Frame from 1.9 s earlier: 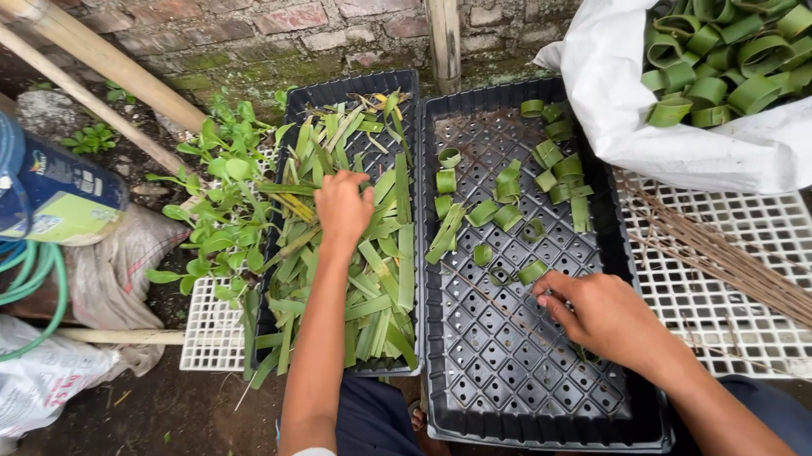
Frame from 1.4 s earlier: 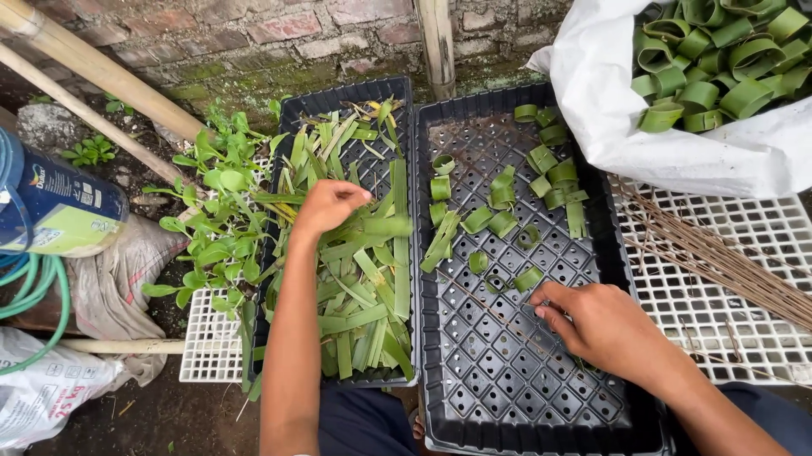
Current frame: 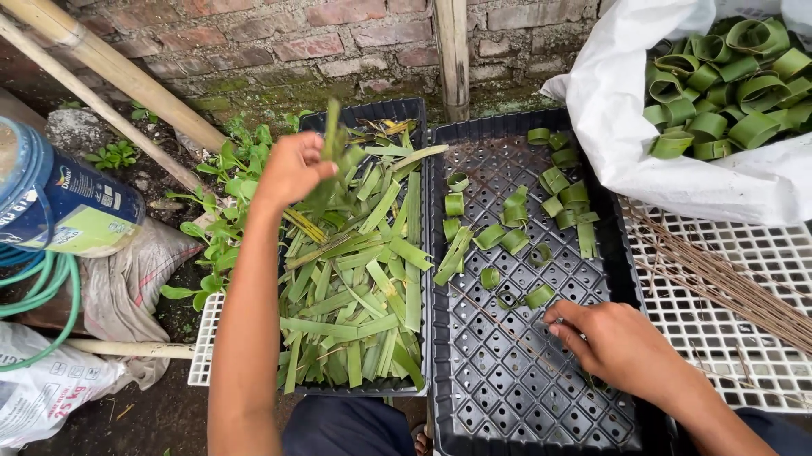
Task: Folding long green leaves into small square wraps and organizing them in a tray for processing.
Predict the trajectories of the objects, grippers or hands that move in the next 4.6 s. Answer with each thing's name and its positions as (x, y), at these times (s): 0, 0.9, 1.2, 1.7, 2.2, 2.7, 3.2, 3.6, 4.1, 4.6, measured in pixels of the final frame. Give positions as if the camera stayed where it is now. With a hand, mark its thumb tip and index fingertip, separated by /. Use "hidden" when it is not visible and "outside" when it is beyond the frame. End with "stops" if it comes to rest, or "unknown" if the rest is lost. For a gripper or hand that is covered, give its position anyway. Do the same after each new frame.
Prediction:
green leaf strip: hidden hidden hidden (347, 196) (404, 206) (514, 311) (528, 314) (531, 299) (540, 303) (540, 306)
bunch of green leaf strips: (330, 171) (347, 212) hidden hidden hidden hidden hidden hidden hidden hidden
thin brown palm-rib stick: hidden hidden hidden hidden (809, 447) (755, 396) (764, 410) (785, 418) (803, 453) (794, 449)
left hand: (330, 170)/(330, 162) (337, 195)/(352, 166) (344, 199)/(349, 190) (330, 184)/(332, 186) (360, 169)/(360, 160) (487, 255)/(488, 241) (511, 275)/(507, 258) (516, 280)/(514, 267) (523, 285)/(531, 281) (522, 286)/(534, 282)
right hand: (560, 330)/(556, 325) (563, 334)/(559, 331) (563, 336)/(560, 331) (566, 339)/(562, 335) (568, 337)/(560, 326) (547, 331)/(523, 328) (547, 341)/(530, 344) (543, 343)/(533, 344) (544, 328)/(539, 339) (548, 318)/(545, 336)

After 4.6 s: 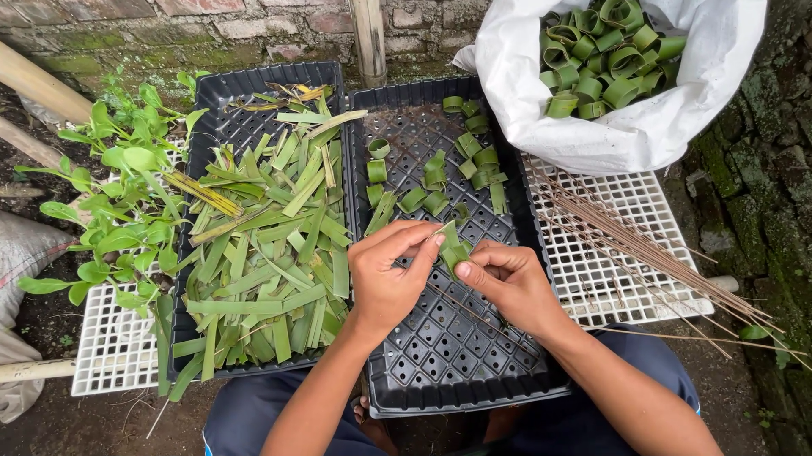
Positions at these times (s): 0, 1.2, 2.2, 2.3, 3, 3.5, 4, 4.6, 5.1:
green leaf strip: (453, 251) (474, 262) (479, 243) (480, 244) (455, 255) (451, 250) hidden hidden hidden
thin brown palm-rib stick: (641, 333) (664, 337) (669, 346) (670, 348) (620, 338) (616, 338) hidden hidden hidden
left hand: (436, 232)/(445, 226) (459, 259)/(482, 268) (479, 269)/(474, 266) (480, 264)/(474, 265) (448, 265)/(451, 280) (443, 261)/(437, 274) (306, 216)/(302, 205) (219, 206)/(201, 183) (276, 229)/(279, 225)
right hand: (461, 264)/(459, 281) (481, 261)/(474, 279) (488, 251)/(476, 264) (488, 250)/(476, 264) (470, 265)/(461, 269) (468, 259)/(451, 259) (462, 269)/(450, 262) (464, 265)/(449, 261) (475, 254)/(454, 244)

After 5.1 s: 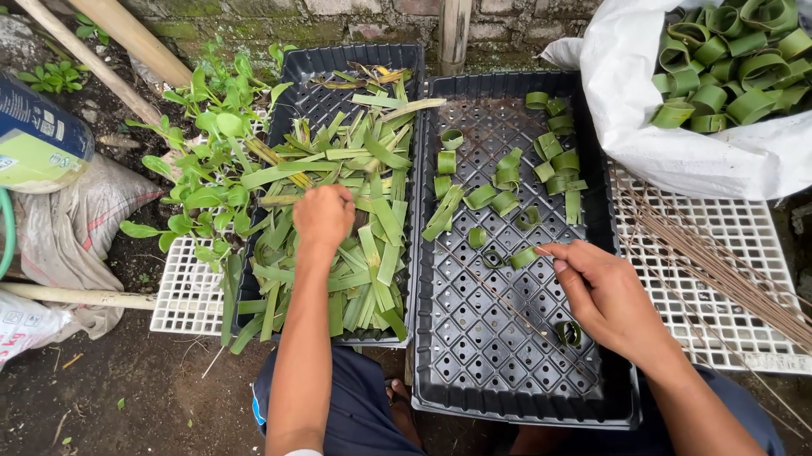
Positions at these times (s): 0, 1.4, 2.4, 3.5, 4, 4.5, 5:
green leaf strip with split end: hidden (508, 281) (504, 277) (511, 260) hidden hidden hidden
green leaf strip with pointed tip: hidden hidden hidden hidden hidden (366, 170) (404, 217)
thin brown palm-rib stick: hidden (668, 327) (664, 320) (712, 367) hidden hidden hidden
left hand: (344, 206)/(347, 203) (506, 261)/(510, 255) (504, 256)/(504, 249) (504, 257)/(506, 261) (374, 181)/(367, 176) (358, 156)/(355, 150) (391, 183)/(387, 176)
right hand: (560, 268)/(537, 253) (518, 293)/(505, 299) (520, 299)/(496, 292) (520, 295)/(517, 293) (513, 294)/(510, 279) (518, 293)/(507, 280) (524, 301)/(513, 285)

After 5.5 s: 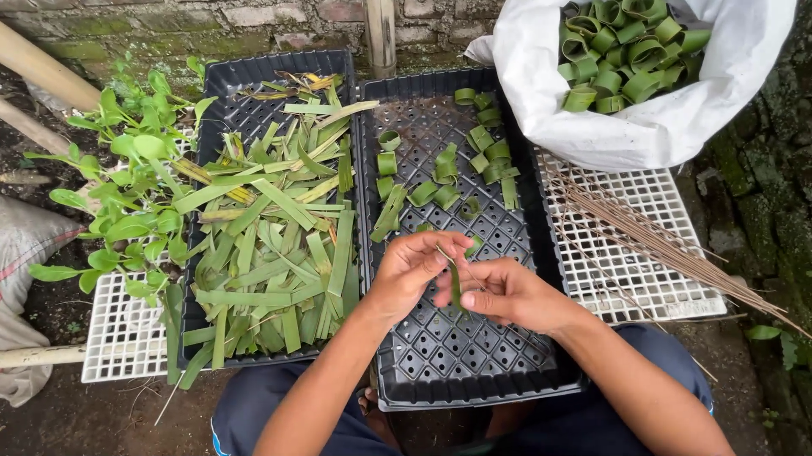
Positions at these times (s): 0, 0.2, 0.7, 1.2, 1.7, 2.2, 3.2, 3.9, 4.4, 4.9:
green leaf strip with pointed tip: (454, 281) (461, 275) (444, 267) (447, 266) (452, 263) (456, 263) (471, 274) (477, 272) (468, 273) (464, 271)
left hand: (447, 251)/(452, 253) (447, 252)/(455, 231) (429, 238)/(430, 236) (433, 243)/(437, 240) (437, 242)/(448, 234) (435, 241)/(448, 234) (457, 264)/(479, 274) (462, 266)/(463, 271) stops
right hand: (461, 297)/(438, 279) (461, 294)/(459, 293) (480, 263)/(466, 249) (469, 286)/(462, 289) (461, 289)/(463, 288) (471, 277)/(479, 285) (485, 271)/(471, 275) (482, 268)/(472, 273) (474, 277)/(468, 268) (469, 277)/(468, 273)

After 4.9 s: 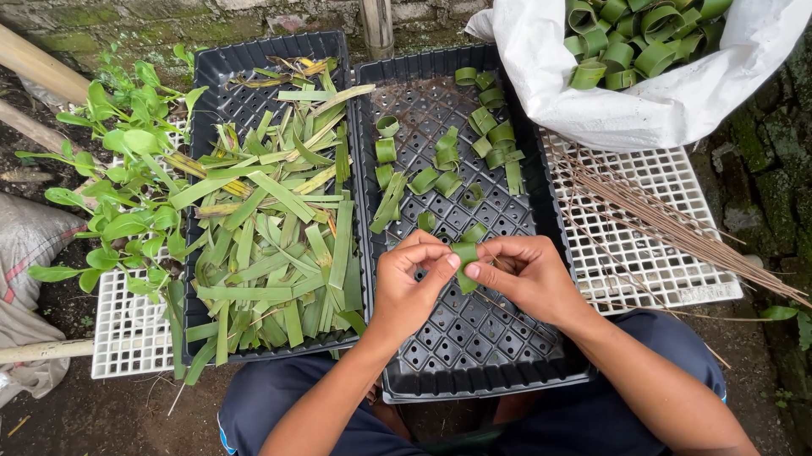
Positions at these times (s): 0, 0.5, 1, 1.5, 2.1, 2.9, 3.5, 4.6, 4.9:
green leaf strip with pointed tip: (464, 262) (468, 253) (468, 252) (469, 250) (475, 251) (477, 251) (465, 244) (476, 247) (475, 247)
thin brown palm-rib stick: (634, 308) (637, 307) (632, 303) (633, 305) (646, 306) (661, 311) (640, 303) stops
left hand: (456, 257)/(459, 261) (462, 261)/(464, 259) (463, 259)/(462, 259) (463, 258)/(465, 256) (475, 268)/(471, 249) (476, 270)/(477, 256) (461, 249)/(464, 250) (471, 270)/(469, 252) (474, 273)/(456, 243)
right hand: (470, 268)/(468, 263) (472, 262)/(473, 267) (462, 268)/(471, 266) (471, 263)/(476, 266) (478, 261)/(480, 267) (486, 267)/(489, 270) (498, 255)/(487, 247) (491, 259)/(489, 264) (490, 259)/(489, 264)

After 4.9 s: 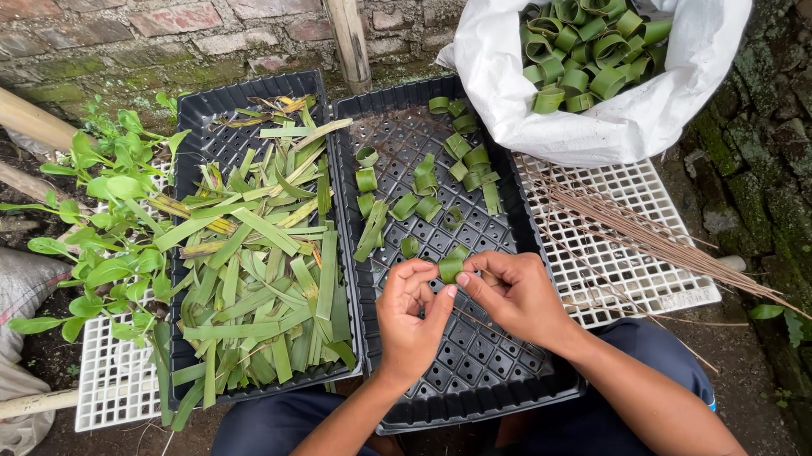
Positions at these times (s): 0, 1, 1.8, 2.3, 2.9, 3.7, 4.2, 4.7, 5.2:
green leaf strip with pointed tip: (450, 270) (437, 263) (433, 265) (450, 268) (450, 274) (457, 277) (462, 279) (461, 288) (455, 285)
thin brown palm-rib stick: (609, 310) (590, 296) (587, 298) (592, 307) (594, 311) (603, 315) (607, 313) hidden hidden
left hand: (452, 295)/(432, 267) (440, 276)/(431, 254) (438, 280)/(422, 249) (448, 281)/(435, 270) (451, 287)/(446, 278) (450, 287)/(455, 289) (451, 286)/(456, 295) (451, 294)/(458, 277) (444, 291)/(447, 274)

